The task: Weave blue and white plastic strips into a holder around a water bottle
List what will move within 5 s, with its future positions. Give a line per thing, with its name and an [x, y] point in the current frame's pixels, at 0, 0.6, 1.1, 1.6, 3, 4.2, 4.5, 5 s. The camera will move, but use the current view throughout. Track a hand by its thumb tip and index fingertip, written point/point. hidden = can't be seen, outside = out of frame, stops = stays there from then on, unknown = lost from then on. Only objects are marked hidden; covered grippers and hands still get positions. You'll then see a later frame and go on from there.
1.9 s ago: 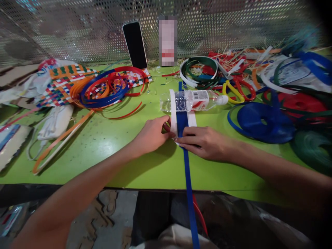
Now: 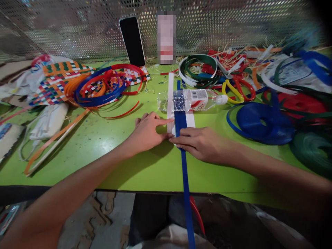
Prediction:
left hand: [171, 134]/[173, 121] [172, 134]/[173, 122] [172, 129]/[172, 123] [173, 129]/[173, 119] [165, 135]/[172, 134] stops
right hand: [179, 144]/[170, 142] [178, 144]/[171, 144] [178, 145]/[171, 145] [177, 144]/[171, 144] [177, 147]/[171, 142] [177, 148]/[171, 142] [177, 147]/[171, 143] [178, 139]/[172, 130]

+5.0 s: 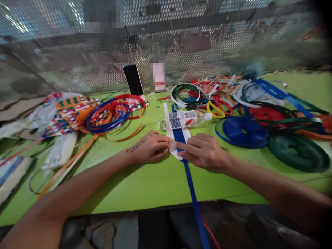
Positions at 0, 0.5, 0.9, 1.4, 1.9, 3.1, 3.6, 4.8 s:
scissors with red and yellow handles: [217, 104] [217, 102] [231, 77] [193, 104] [177, 119] [178, 125] [177, 126] [173, 123]
blue and white woven plastic strips: [179, 142] [182, 143] [182, 143] [180, 144] [177, 141] [173, 141] stops
left hand: [167, 149]/[172, 148] [167, 149]/[172, 147] [168, 149]/[172, 149] [167, 147]/[172, 149] [165, 149]/[169, 151] [161, 148]/[169, 152] [162, 148]/[170, 152] [160, 146]/[169, 151]
right hand: [180, 151]/[174, 144] [212, 107]/[216, 103] [226, 92]/[231, 87] [188, 100]/[186, 118] [170, 125]/[175, 142] [161, 146]/[178, 147] [161, 147]/[178, 147] [161, 150]/[176, 146]

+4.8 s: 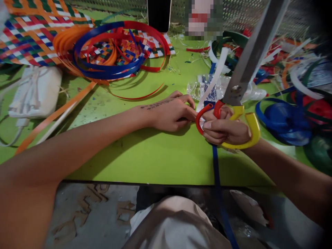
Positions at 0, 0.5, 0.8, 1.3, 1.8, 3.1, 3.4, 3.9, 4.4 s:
scissors with red and yellow handles: [236, 91] [218, 88] [235, 96] [209, 92] [205, 94] [192, 102] [200, 94] [260, 87] [242, 84]
blue and white woven plastic strips: [210, 119] [208, 127] [211, 121] [211, 126] [210, 127] [213, 123] [214, 123] [215, 128] [213, 125]
left hand: [184, 121]/[193, 129] [186, 121]/[190, 128] [186, 122]/[193, 130] [184, 122]/[185, 128] [185, 122]/[185, 128] unknown
right hand: [199, 128]/[219, 127] [198, 124]/[216, 122] [198, 128]/[218, 128] [195, 128]/[211, 123] [193, 129]/[210, 123] [190, 135]/[204, 125] [192, 131]/[205, 122] [213, 122]/[231, 126] [200, 124]/[218, 123]

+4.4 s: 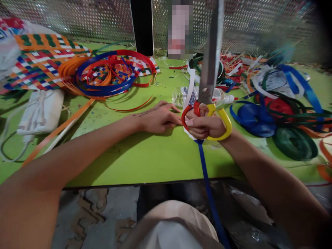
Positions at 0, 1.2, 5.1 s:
scissors with red and yellow handles: [206, 94] [240, 85] hidden
left hand: [171, 126]/[178, 131] [175, 124]/[188, 126] [184, 131]/[186, 131]
right hand: [182, 126]/[197, 124] [207, 103]/[227, 110] unknown

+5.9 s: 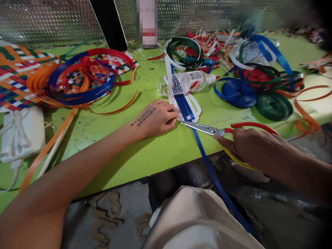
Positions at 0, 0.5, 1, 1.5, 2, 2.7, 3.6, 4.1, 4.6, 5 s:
scissors with red and yellow handles: [215, 132] [220, 133] [243, 119] [241, 94] [239, 67] stops
left hand: [175, 119]/[178, 120] [175, 120]/[177, 121] [177, 118]/[177, 119] [181, 117]/[179, 116] [180, 120]/[178, 119] [184, 131]/[180, 119] [184, 128]/[181, 121] [186, 127]/[183, 123] [186, 126]/[182, 124] [191, 133]/[185, 124]
right hand: [216, 137]/[237, 146] [216, 140]/[237, 144] [240, 120]/[260, 134] unknown

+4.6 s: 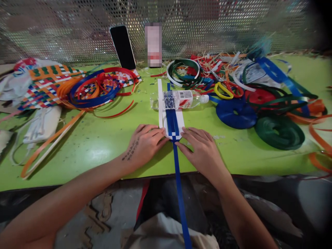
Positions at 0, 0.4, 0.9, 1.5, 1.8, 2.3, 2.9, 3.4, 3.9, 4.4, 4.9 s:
left hand: [168, 138]/[167, 135] [173, 145]/[170, 135] [172, 142]/[171, 139] [173, 139]/[169, 133] [172, 140]/[166, 132] [172, 139]/[166, 133] [164, 134]/[167, 131] [164, 132]/[168, 129] [171, 138]/[168, 127] [171, 139]/[169, 127] [170, 138]/[169, 135]
right hand: [178, 142]/[178, 135] [179, 142]/[177, 135] [179, 142]/[177, 136] [183, 137]/[179, 134] [180, 135]/[179, 134] [182, 136]/[180, 133] [184, 140]/[178, 134] stops

